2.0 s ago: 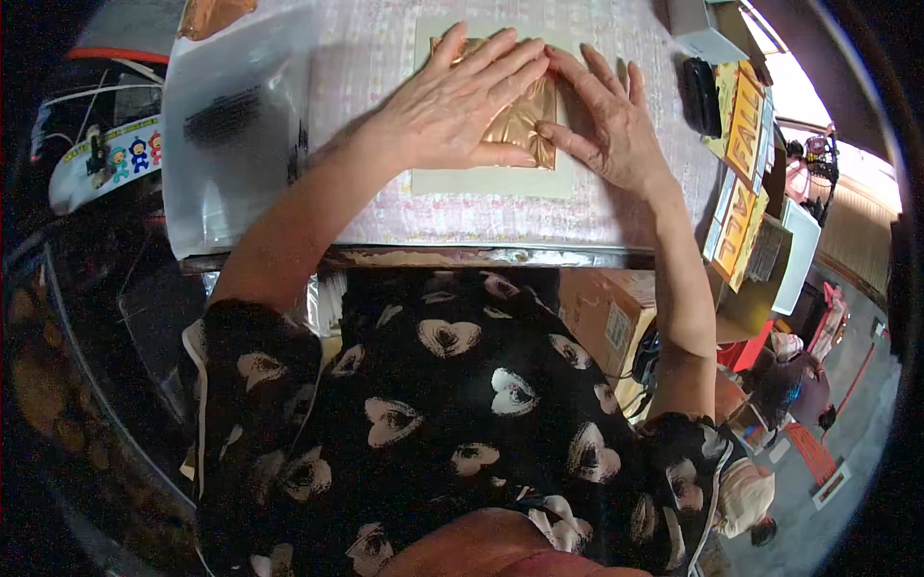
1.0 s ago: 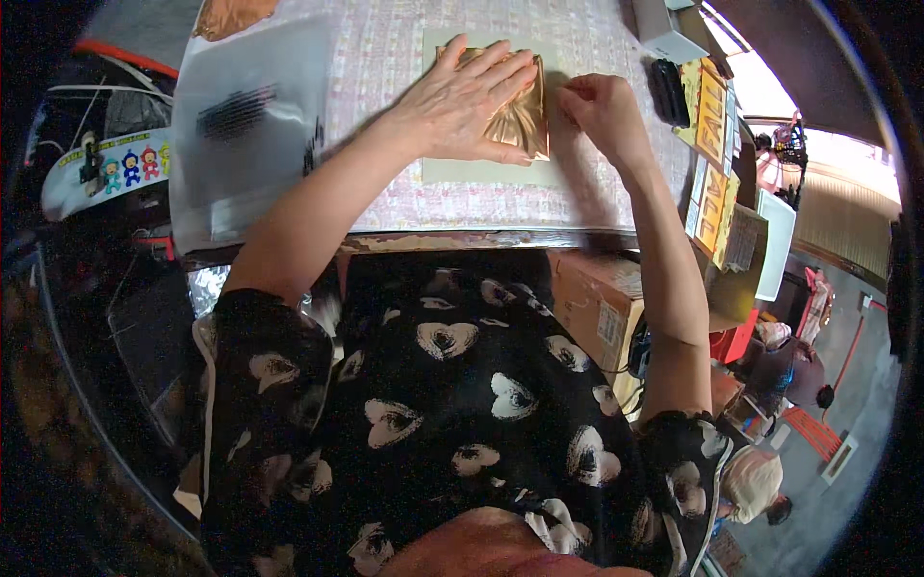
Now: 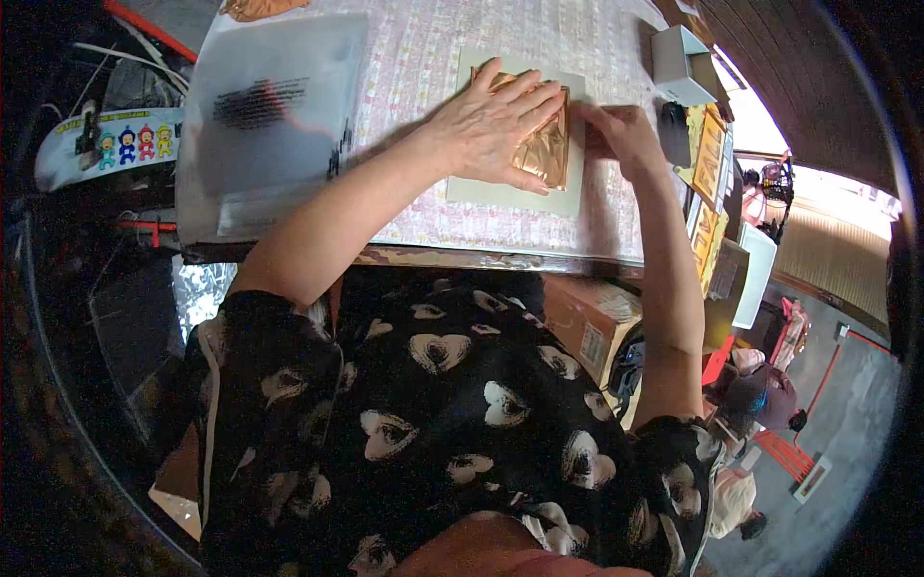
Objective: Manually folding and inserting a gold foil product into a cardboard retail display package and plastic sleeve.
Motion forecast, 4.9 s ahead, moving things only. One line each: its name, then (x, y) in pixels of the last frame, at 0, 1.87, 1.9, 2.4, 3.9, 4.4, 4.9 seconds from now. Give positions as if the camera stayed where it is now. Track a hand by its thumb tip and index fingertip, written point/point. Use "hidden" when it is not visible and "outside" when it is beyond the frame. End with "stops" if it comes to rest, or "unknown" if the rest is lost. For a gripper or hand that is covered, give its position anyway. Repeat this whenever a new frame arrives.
folded gold foil: (518, 130) (618, 161) (614, 160) (595, 157) (575, 155) (532, 128) (529, 134)
cream cardboard backing card: (517, 133) (608, 161) (605, 159) (588, 158) (565, 161) (528, 133) (525, 137)
left hand: (542, 190)/(558, 96) (600, 115)/(584, 119) (599, 115)/(582, 120) (578, 107)/(567, 104) (527, 181)/(523, 157) (487, 119)/(495, 95) (555, 162)/(580, 118)
right hand: (579, 110)/(576, 123) (632, 192)/(621, 182) (632, 191)/(622, 183) (626, 199)/(622, 190) (605, 187)/(599, 186) (571, 143)/(577, 157) (568, 145)/(565, 150)

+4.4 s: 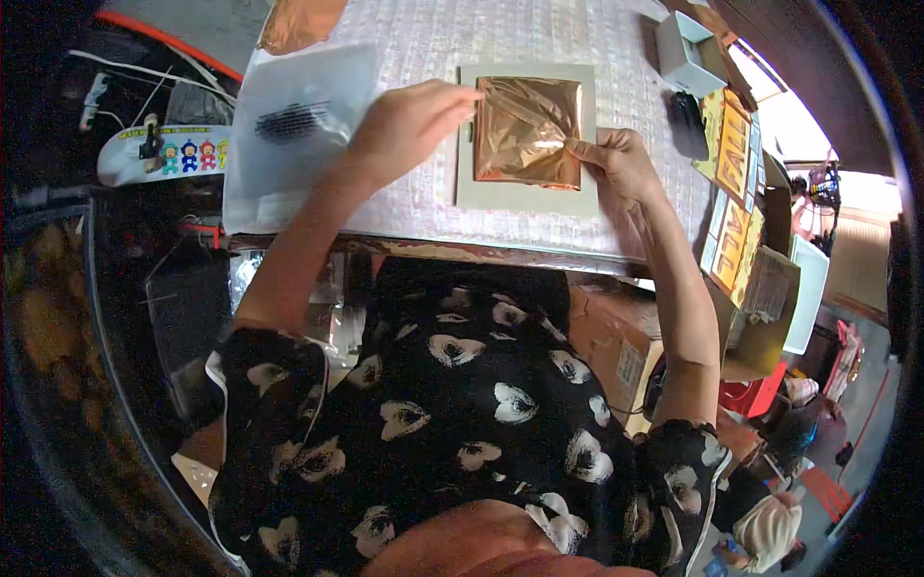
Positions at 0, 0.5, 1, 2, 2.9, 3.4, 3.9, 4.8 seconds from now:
thin white stick tool: hidden hidden hidden hidden hidden (654, 185) (560, 203) (560, 203)
left hand: (467, 123)/(475, 101) (548, 162)/(570, 115) (550, 163)/(568, 105) (550, 157)/(562, 95) (549, 165)/(559, 94) (554, 159)/(562, 94) unknown
right hand: (567, 142)/(574, 156) (563, 144)/(562, 150) (561, 144)/(559, 150) (573, 158)/(571, 131) (582, 134)/(581, 105) (658, 198)/(661, 183) (582, 226)/(582, 207) (576, 232)/(578, 216)

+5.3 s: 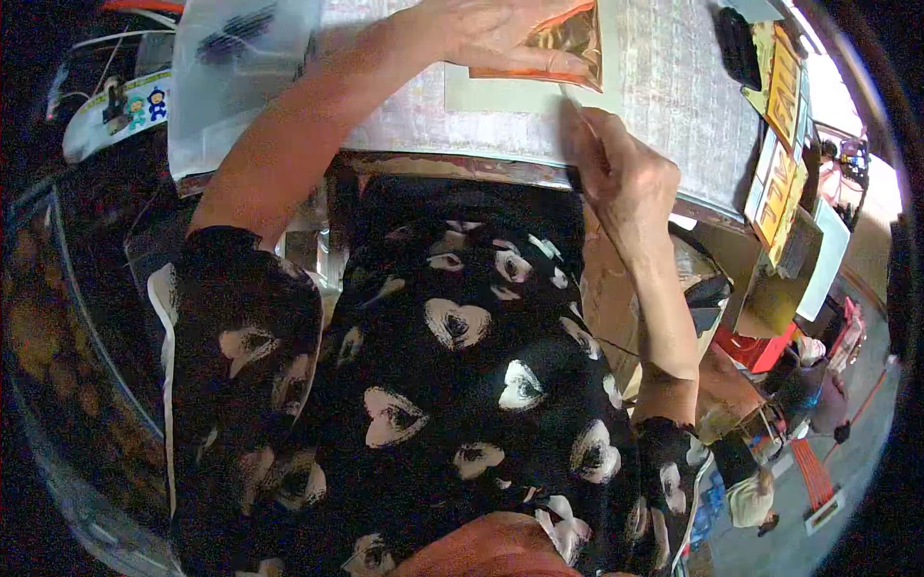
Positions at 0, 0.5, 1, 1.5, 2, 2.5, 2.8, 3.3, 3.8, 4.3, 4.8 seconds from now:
folded gold foil: (539, 29) (539, 29) (539, 29) (539, 29) (539, 29) (539, 29) (539, 29) (539, 29) (551, 25) (634, 24) (738, 87)
cream cardboard backing card: (534, 36) (534, 36) (534, 36) (534, 36) (534, 36) (534, 36) (534, 36) (534, 36) (550, 32) (623, 32) (711, 87)
right hand: (582, 133)/(585, 111) (574, 122)/(582, 110) (670, 150)/(674, 129) (585, 71)/(586, 26) (588, 103)/(591, 29) (591, 58)/(598, 11) (593, 63)/(605, 8) (617, 29)/(625, 34) (605, 38)/(606, 50) (681, 62)/(671, 63) (717, 126)/(691, 95)

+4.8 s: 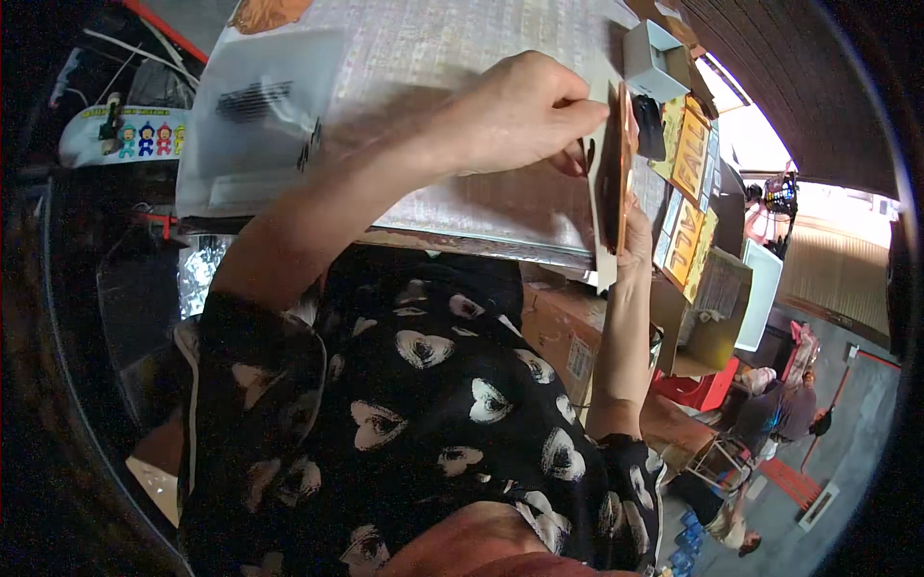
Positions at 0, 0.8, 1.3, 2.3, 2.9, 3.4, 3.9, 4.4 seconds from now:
folded gold foil: (625, 167) (623, 184) (583, 285) (573, 273) (558, 255) (552, 238) (570, 237) (608, 198)
cream cardboard backing card: (606, 170) (602, 187) (576, 280) (564, 273) (553, 255) (546, 239) (562, 237) (598, 199)
clear plastic sleeve with printed warning: (263, 117) (263, 117) (263, 117) (263, 117) (263, 117) (238, 138) (265, 143) (471, 113)
left hand: (602, 115)/(588, 139) (602, 132)/(586, 155) (542, 224)/(532, 229) (586, 220)/(588, 216) (241, 158)/(227, 144) (238, 169)/(225, 161) (233, 134)/(229, 135) (478, 96)/(459, 90)
right hand: (620, 196)/(601, 175) (620, 207)/(607, 185) (596, 303)/(593, 299) (584, 286)/(581, 292) (598, 273)/(593, 276) (597, 247)/(592, 259) (604, 247)/(599, 256) (623, 227)/(619, 221)

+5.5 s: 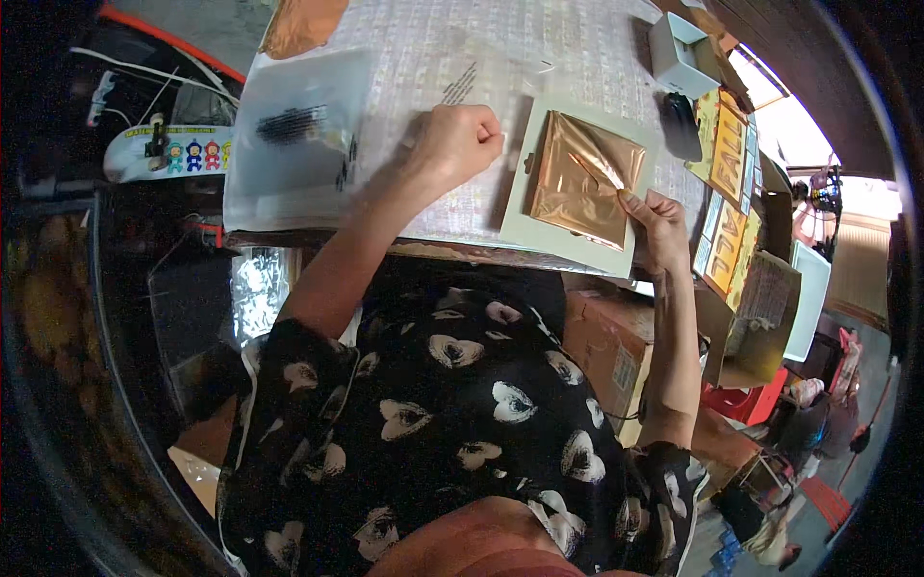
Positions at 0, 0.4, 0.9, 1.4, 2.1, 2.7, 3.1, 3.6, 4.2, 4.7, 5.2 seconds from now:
folded gold foil: (586, 179) (598, 158) (586, 149) (574, 140) (567, 139) (565, 140) (542, 132) (505, 114) (548, 138) (524, 161) (518, 164)
cream cardboard backing card: (579, 185) (593, 164) (581, 155) (570, 146) (563, 143) (562, 144) (538, 135) (504, 119) (538, 147) (514, 165) (508, 167)
clear plastic sleeve with printed warning: (479, 110) (492, 119) (492, 123) (480, 122) (482, 124) (488, 120) (503, 122) (496, 116) (540, 147) (520, 164) (515, 165)
left hand: (494, 139)/(489, 134) (521, 154)/(508, 151) (527, 154)/(513, 152) (524, 152)/(510, 150) (569, 166)/(585, 108) (514, 150)/(515, 86) (519, 157)/(517, 89) (536, 151)/(529, 77) (451, 107)/(501, 95) (484, 143)/(525, 131) (516, 170)/(504, 149)
right hand: (625, 198)/(621, 205) (638, 174)/(636, 181) (624, 158)/(621, 168) (613, 150)/(611, 163) (603, 146)/(601, 156) (600, 145)/(603, 161) (582, 137)/(580, 148) (548, 120)/(551, 134) (598, 171)/(586, 175) (575, 191)/(568, 197) (571, 190)/(564, 193)

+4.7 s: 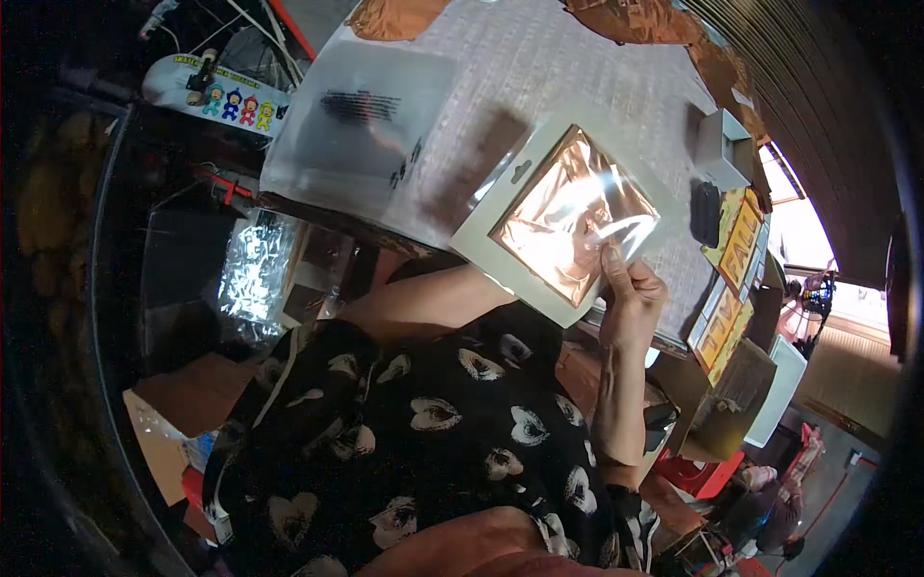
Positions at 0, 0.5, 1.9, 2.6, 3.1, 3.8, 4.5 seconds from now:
folded gold foil: (575, 213) (570, 215) (569, 206) (544, 181) (548, 186) (555, 195) (540, 183)
cream cardboard backing card: (564, 215) (559, 215) (569, 208) (551, 188) (550, 192) (555, 200) (543, 188)
clear plastic sleeve with printed warning: (569, 215) (565, 215) (575, 210) (554, 187) (552, 190) (559, 197) (548, 186)
left hand: (553, 190)/(582, 187) (580, 224)/(560, 198) (546, 216)/(557, 206) (521, 180)/(527, 187) (523, 191)/(532, 145) (527, 207)/(536, 150) (540, 147)/(530, 120)
right hand: (608, 251)/(599, 254) (605, 249)/(596, 250) (608, 248)/(613, 232) (622, 214)/(617, 208) (555, 197)/(579, 156) (622, 206)/(646, 180) (619, 260)/(627, 248)

